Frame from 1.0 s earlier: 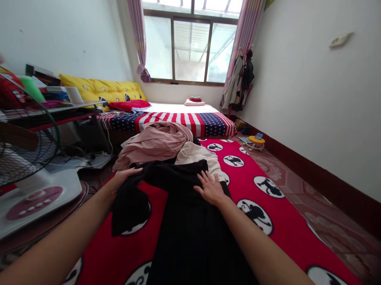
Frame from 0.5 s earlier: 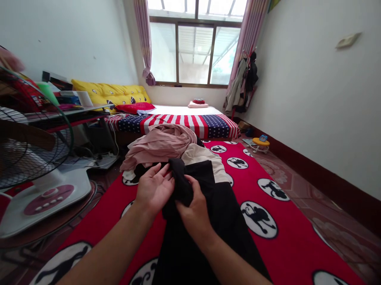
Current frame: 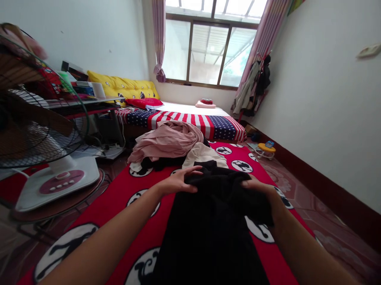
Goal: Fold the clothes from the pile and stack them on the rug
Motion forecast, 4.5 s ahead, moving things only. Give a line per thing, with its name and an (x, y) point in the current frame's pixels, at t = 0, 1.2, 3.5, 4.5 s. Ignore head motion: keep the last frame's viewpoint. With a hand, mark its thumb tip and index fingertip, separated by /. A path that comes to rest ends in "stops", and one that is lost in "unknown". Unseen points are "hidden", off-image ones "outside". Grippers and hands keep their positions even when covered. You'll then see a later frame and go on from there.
black and cream zip jacket: (211, 210) (207, 203) (211, 183) (236, 156)
left hand: (198, 190)/(204, 168) (189, 162)/(180, 157) (191, 164)/(187, 163) (188, 152)/(188, 145)
right hand: (240, 180)/(226, 175) (228, 167)/(226, 168) (234, 179)/(233, 177) (275, 173)/(286, 158)

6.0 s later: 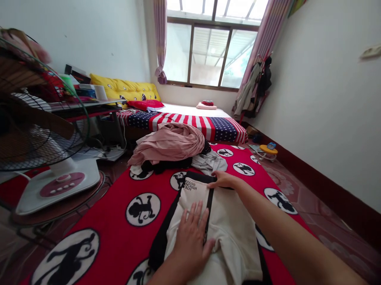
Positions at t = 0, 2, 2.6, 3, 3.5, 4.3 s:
black and cream zip jacket: (213, 230) (248, 161) (252, 162) (248, 161) stops
right hand: (207, 185)/(210, 176) (250, 164)/(251, 169) (229, 161)/(228, 158) (219, 174)/(222, 167) (222, 194)/(226, 185) (226, 199)/(229, 191)

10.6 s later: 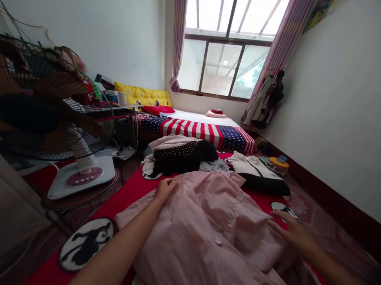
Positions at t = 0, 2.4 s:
pink buttoned coat: (208, 230) (190, 239)
left hand: (178, 182)/(177, 183) (144, 239)/(146, 242)

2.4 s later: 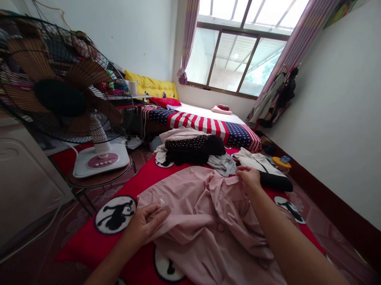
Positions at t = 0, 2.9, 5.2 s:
pink buttoned coat: (205, 218) (217, 223) (209, 228)
left hand: (170, 213)/(169, 217) (172, 161)/(173, 160) unknown
right hand: (232, 162)/(233, 160) (268, 223)/(262, 221) (267, 211)/(264, 203)

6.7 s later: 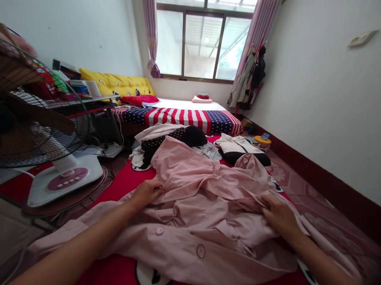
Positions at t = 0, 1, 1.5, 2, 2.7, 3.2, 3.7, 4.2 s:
pink buttoned coat: (199, 210) (200, 221) (200, 231) (199, 223) (206, 214) (206, 217) (201, 221) (203, 224)
left hand: (162, 188)/(163, 187) (118, 277)/(132, 268) (78, 252)/(83, 236) (107, 201)/(103, 204) (165, 236)/(165, 223) (162, 232)/(156, 236) (165, 222)/(165, 228) (169, 230)/(167, 230)
right hand: (263, 205)/(257, 197) outside/(252, 277) unknown

